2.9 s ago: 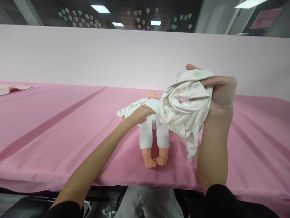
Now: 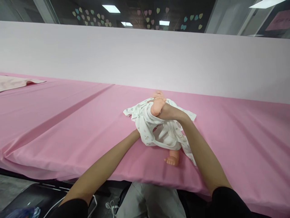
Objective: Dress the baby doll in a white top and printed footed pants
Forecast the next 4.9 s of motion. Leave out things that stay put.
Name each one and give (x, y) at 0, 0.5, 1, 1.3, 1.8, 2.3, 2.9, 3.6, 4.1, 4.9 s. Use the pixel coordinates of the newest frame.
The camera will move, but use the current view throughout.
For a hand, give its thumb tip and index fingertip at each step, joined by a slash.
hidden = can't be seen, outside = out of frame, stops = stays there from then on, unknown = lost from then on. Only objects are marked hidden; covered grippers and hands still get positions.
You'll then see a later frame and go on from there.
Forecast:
printed baby pants: hidden (160, 129) (160, 131) (160, 135) (164, 133) (163, 134) (165, 128) (166, 124) (164, 126) (163, 123)

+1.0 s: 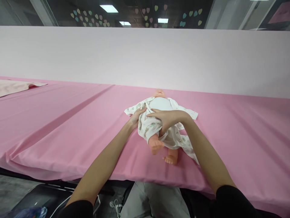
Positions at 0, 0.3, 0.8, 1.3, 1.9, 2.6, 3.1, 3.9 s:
printed baby pants: (161, 130) (162, 134) (166, 132) (164, 133) (166, 127) (167, 123) (165, 125) (164, 122)
left hand: (148, 109)/(150, 108) (149, 108)/(150, 106) (155, 110)/(155, 110) (165, 120)/(166, 115) (170, 100)/(169, 94) (169, 101)/(171, 96) (166, 104)/(167, 103) (168, 103)/(170, 99)
right hand: (160, 136)/(146, 119) (159, 127)/(150, 114) (169, 107)/(162, 96) (170, 115)/(172, 110) (164, 102)/(164, 101) (170, 101)/(164, 94) (167, 110)/(164, 108) (166, 102)/(163, 101)

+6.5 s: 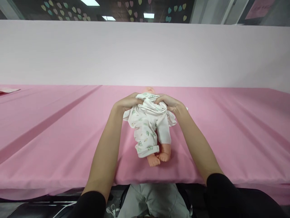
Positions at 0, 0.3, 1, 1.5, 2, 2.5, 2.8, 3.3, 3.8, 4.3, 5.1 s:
printed baby pants: (149, 119) (148, 117) (148, 118) (147, 119) (146, 120) (147, 126) (148, 122) (150, 121) (150, 124) (150, 124) (152, 127)
left hand: (146, 106)/(149, 103) (147, 102)/(153, 95) (156, 107)/(155, 103) (152, 105)/(151, 104) (149, 114)/(149, 110) (155, 114)/(158, 116) (148, 104)/(161, 102) (149, 105)/(164, 100) (152, 108)/(163, 99) (149, 111)/(158, 103) (153, 125)/(165, 107)
right hand: (154, 105)/(150, 101) (151, 107)/(148, 101) (160, 104)/(154, 98) (166, 143)/(160, 145) (166, 136)/(164, 135) (162, 104)/(163, 95) (157, 104)/(153, 99) (159, 107)/(155, 101) (161, 116)/(159, 112) (159, 118)/(153, 109) (168, 116)/(156, 109)

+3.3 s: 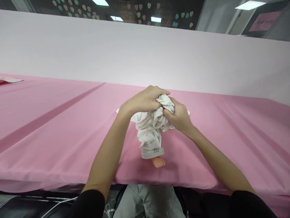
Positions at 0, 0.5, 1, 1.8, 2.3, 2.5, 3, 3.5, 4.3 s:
printed baby pants: (155, 122) (155, 125) (154, 125) (156, 128) (158, 133) (158, 132) (158, 126) (159, 130) (160, 131)
left hand: (156, 106)/(171, 102) (158, 109)/(169, 101) (155, 112)/(164, 105) (158, 126)/(170, 109) (170, 116)/(176, 119) (167, 117)/(174, 119) (183, 146)/(189, 147) (191, 161)/(194, 158) (149, 111)/(146, 111)
right hand: (165, 109)/(161, 102) (166, 118)/(165, 114) (164, 120)/(158, 110) (174, 119)/(161, 111) (175, 115)/(172, 112) (177, 116)/(170, 110) (180, 126)/(166, 116) (168, 118)/(166, 117) (167, 113)/(167, 114)

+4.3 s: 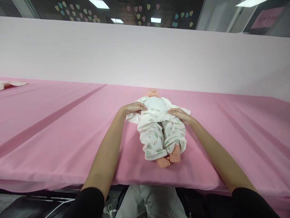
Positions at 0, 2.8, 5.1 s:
left hand: (150, 111)/(146, 112) (145, 102)/(144, 108) (162, 109)/(161, 109)
right hand: (167, 113)/(168, 114) (168, 105)/(171, 111) (159, 94)/(159, 96)

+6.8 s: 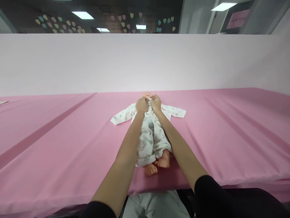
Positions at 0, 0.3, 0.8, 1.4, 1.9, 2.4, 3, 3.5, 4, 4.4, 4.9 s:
left hand: (146, 100)/(148, 100) (145, 101)/(147, 100) (146, 99)/(146, 100) (145, 102)/(143, 97) (146, 104)/(147, 101) (148, 102)/(148, 104) (150, 107)/(150, 105) (147, 105)/(149, 104) (147, 106)/(148, 105) stops
right hand: (154, 99)/(150, 97) (153, 97)/(150, 97) (149, 101)/(148, 95) (150, 102)/(147, 98) (151, 101)/(148, 100) (152, 101)/(152, 100) (153, 107)/(151, 107) (152, 104)/(151, 105) stops

